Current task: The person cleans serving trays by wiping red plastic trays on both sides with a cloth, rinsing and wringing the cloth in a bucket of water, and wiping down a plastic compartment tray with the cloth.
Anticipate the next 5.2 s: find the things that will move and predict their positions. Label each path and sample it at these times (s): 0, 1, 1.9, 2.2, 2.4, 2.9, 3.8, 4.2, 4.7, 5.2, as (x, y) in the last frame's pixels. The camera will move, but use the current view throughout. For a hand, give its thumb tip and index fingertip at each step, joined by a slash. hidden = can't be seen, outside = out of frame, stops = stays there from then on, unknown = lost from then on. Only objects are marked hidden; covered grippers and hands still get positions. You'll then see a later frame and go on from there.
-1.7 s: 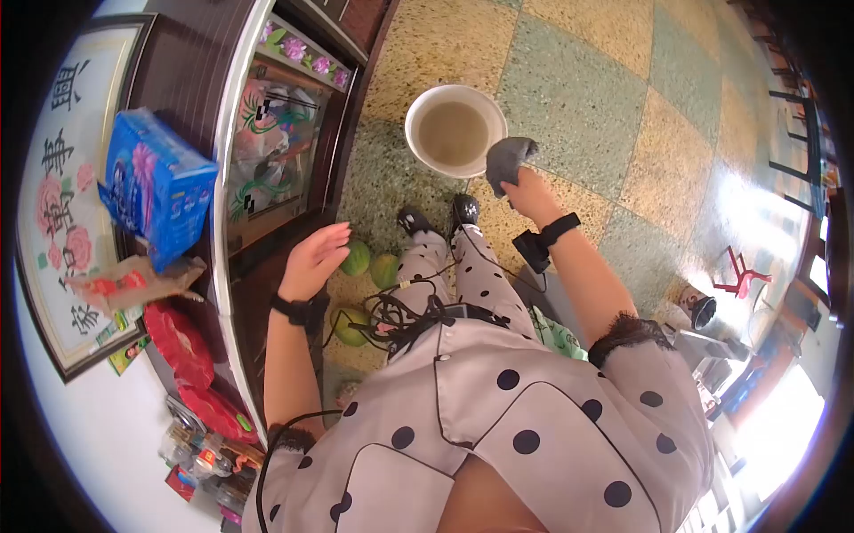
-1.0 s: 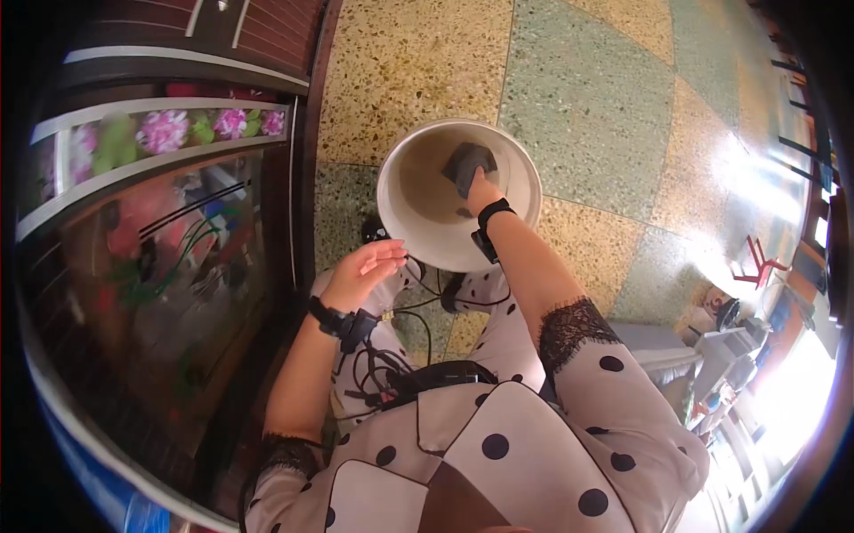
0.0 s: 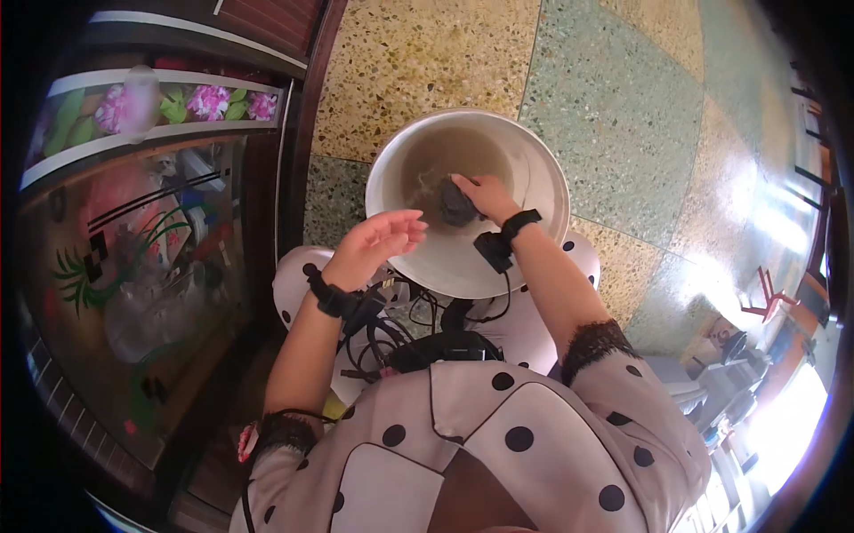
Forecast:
gray cleaning cloth: (456, 201) (450, 211) (562, 370) (682, 473) (603, 498) (593, 462) outside hidden (546, 491) (556, 498)
left hand: (403, 238)/(415, 215) (393, 222)/(397, 213) (487, 386)/(531, 376) (527, 355)/(541, 362) (590, 332)/(595, 345) (625, 515)/(666, 410) outside/(523, 508) unknown
right hand: (460, 180)/(462, 191) (495, 271)/(474, 240) (637, 305)/(594, 272) (692, 480)/(770, 346) unknown

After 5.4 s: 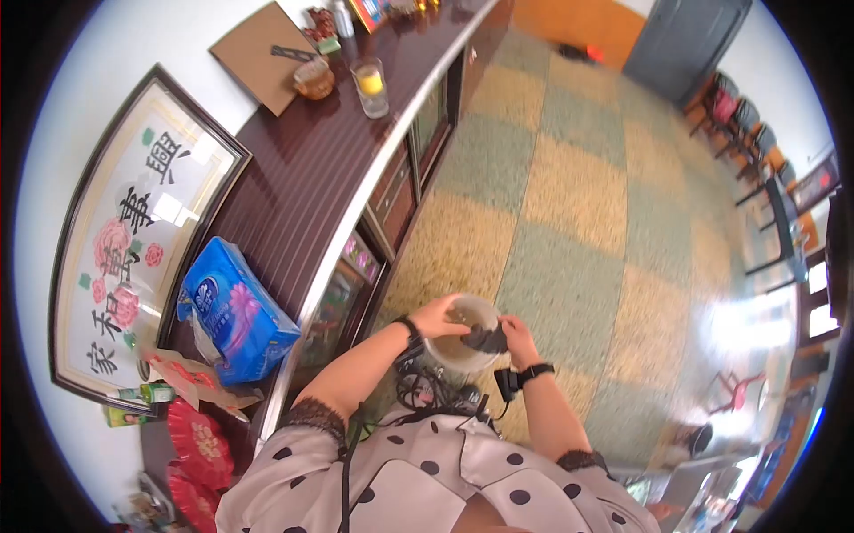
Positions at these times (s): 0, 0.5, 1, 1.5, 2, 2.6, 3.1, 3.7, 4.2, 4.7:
gray cleaning cloth: (486, 340) (490, 322) (402, 473) outside outside outside outside outside (253, 521) (260, 496)
left hand: (469, 333)/(463, 294) (371, 386)/(351, 373) (426, 503)/(347, 496) outside outside outside outside outside outside (204, 532)/(203, 531)
right hand: (502, 321)/(496, 319) (494, 296)/(488, 295) (395, 441)/(382, 443) outside outside outside outside outside (237, 514)/(233, 499) (262, 490)/(250, 482)

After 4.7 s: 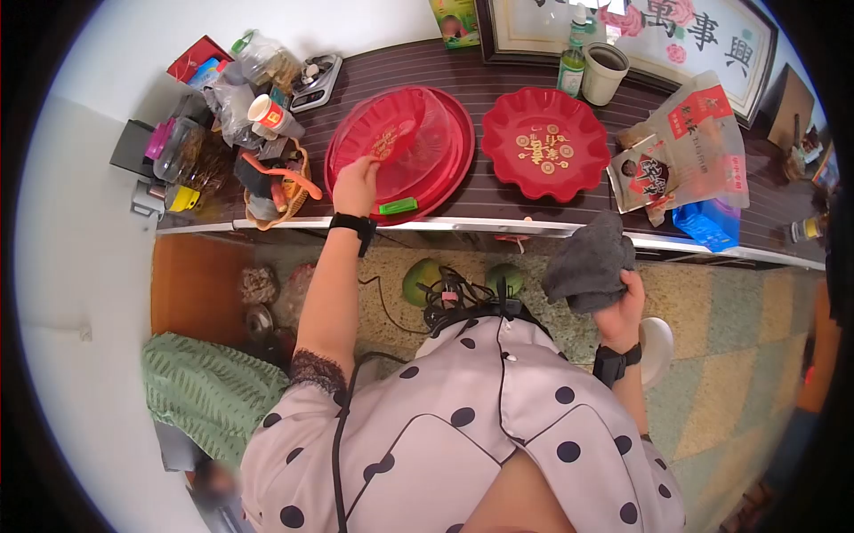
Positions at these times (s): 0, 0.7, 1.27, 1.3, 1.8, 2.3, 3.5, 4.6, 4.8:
gray cleaning cloth: (588, 264) (562, 288) (567, 296) (568, 294) (621, 194) (558, 178) (529, 234) (525, 250) (490, 266)
red scalloped plastic tray: (384, 137) (523, 162) (512, 170) (510, 171) (505, 176) (513, 189) (473, 180) (466, 170) (466, 178)
left hand: (377, 164)/(374, 160) (459, 250)/(479, 238) (462, 256)/(465, 207) (464, 259)/(468, 209) (480, 269)/(475, 219) (484, 291)/(481, 223) (452, 289)/(444, 228) (427, 279)/(432, 223) (406, 258)/(437, 225)
right hand: (622, 273)/(605, 247) (584, 240)/(577, 204) (575, 252)/(579, 211) (576, 251)/(582, 211) (591, 223)/(596, 190) (491, 208)/(496, 170) (486, 270)/(498, 262) (470, 309)/(446, 286) (470, 320)/(442, 307)

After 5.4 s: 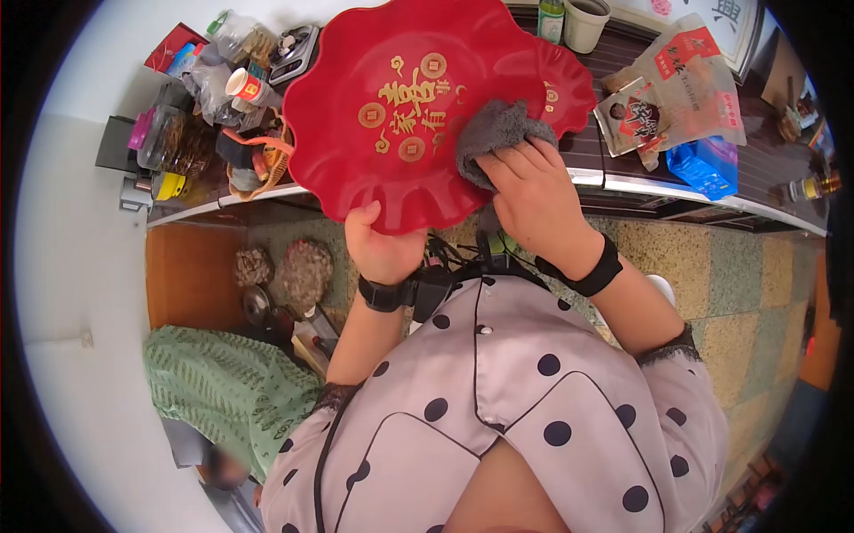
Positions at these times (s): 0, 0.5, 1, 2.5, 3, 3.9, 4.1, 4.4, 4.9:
gray cleaning cloth: (500, 136) (487, 172) (543, 153) (507, 118) (570, 63) (547, 148) (537, 153) (550, 150) (491, 167)
red scalloped plastic tray: (412, 109) (408, 113) (397, 113) (458, 176) (467, 161) (434, 137) (431, 144) (442, 101) (401, 183)
left hand: (368, 203)/(374, 150) (366, 188)/(374, 145) (371, 182)/(376, 149) (400, 231)/(414, 177) (407, 226)/(410, 182) (387, 222)/(379, 179) (384, 228)/(376, 186) (372, 206)/(348, 171) (334, 175)/(394, 144)
right hand: (501, 188)/(482, 158) (469, 228)/(446, 214) (593, 141)/(569, 100) (500, 94)/(496, 67) (614, 25)/(591, 8) (529, 105)/(522, 108) (514, 113)/(514, 111) (545, 91)/(552, 84) (503, 210)/(485, 183)

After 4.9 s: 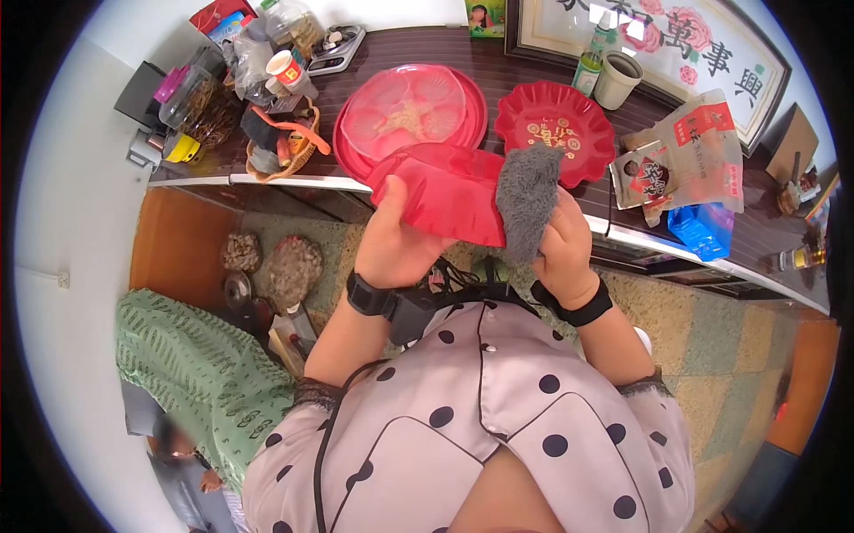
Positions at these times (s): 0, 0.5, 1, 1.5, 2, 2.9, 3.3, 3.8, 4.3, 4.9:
gray cleaning cloth: (527, 197) (501, 198) (449, 199) (491, 175) (494, 144) (476, 172) (534, 207) (513, 155) (529, 199) (578, 197)
red scalloped plastic tray: (447, 195) (432, 177) (432, 152) (457, 186) (468, 194) (423, 166) (429, 173) (425, 161) (414, 133) (474, 174)
left hand: (390, 172)/(448, 158) (441, 218)/(442, 173) (479, 243)/(483, 202) (484, 275)/(495, 237) (466, 278)/(474, 259) (414, 248)/(407, 183) (383, 247)/(382, 181) (382, 208)/(390, 162) (336, 206)/(345, 153) (370, 217)/(400, 165)
right hand: (529, 237)/(520, 211) (484, 263)/(500, 193) (453, 293)/(438, 230) (481, 133)/(478, 99) (487, 144)/(482, 101) (448, 271)/(456, 213) (537, 160)/(520, 151) (501, 201)/(513, 153) (551, 184)/(525, 178) (575, 173)/(563, 153)

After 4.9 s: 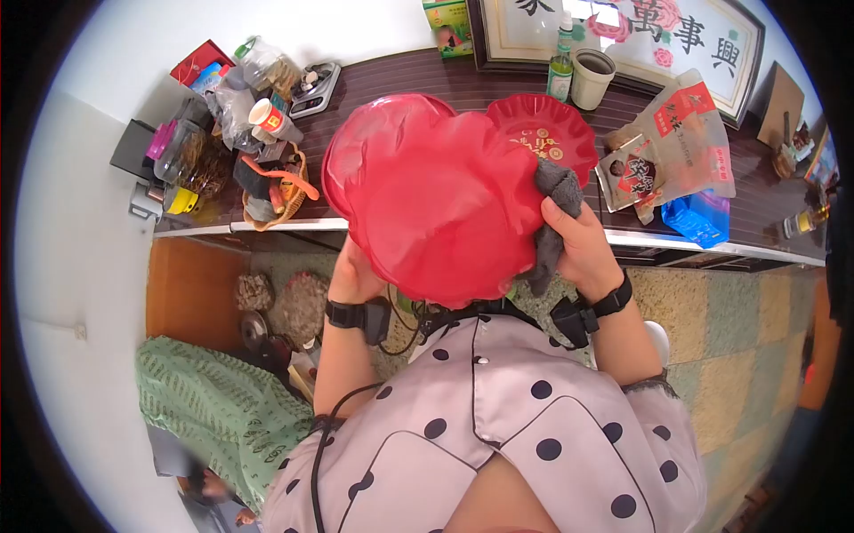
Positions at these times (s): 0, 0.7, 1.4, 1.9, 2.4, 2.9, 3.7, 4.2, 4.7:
gray cleaning cloth: (554, 217) (570, 201) (546, 190) (571, 207) (539, 230) (610, 211) (548, 236) (645, 249) (649, 295)
red scalloped plastic tray: (447, 211) (462, 224) (459, 215) (450, 220) (481, 260) (489, 241) (494, 252) (526, 156) (551, 140)
left hand: (354, 266)/(380, 208) (419, 269)/(392, 219) (435, 254)/(397, 208) (426, 253)/(396, 208) (467, 287)/(459, 247) (461, 270)/(443, 224) (473, 284)/(467, 252) (481, 190)/(469, 144) (530, 189)/(549, 179)
right hand: (547, 194)/(534, 174) (559, 201)/(553, 182) (522, 225)/(540, 179) (567, 242)/(573, 200) (523, 239)/(524, 209) (638, 199)/(630, 183) (551, 198)/(549, 201) (670, 230)/(654, 224) (670, 282)/(660, 276)

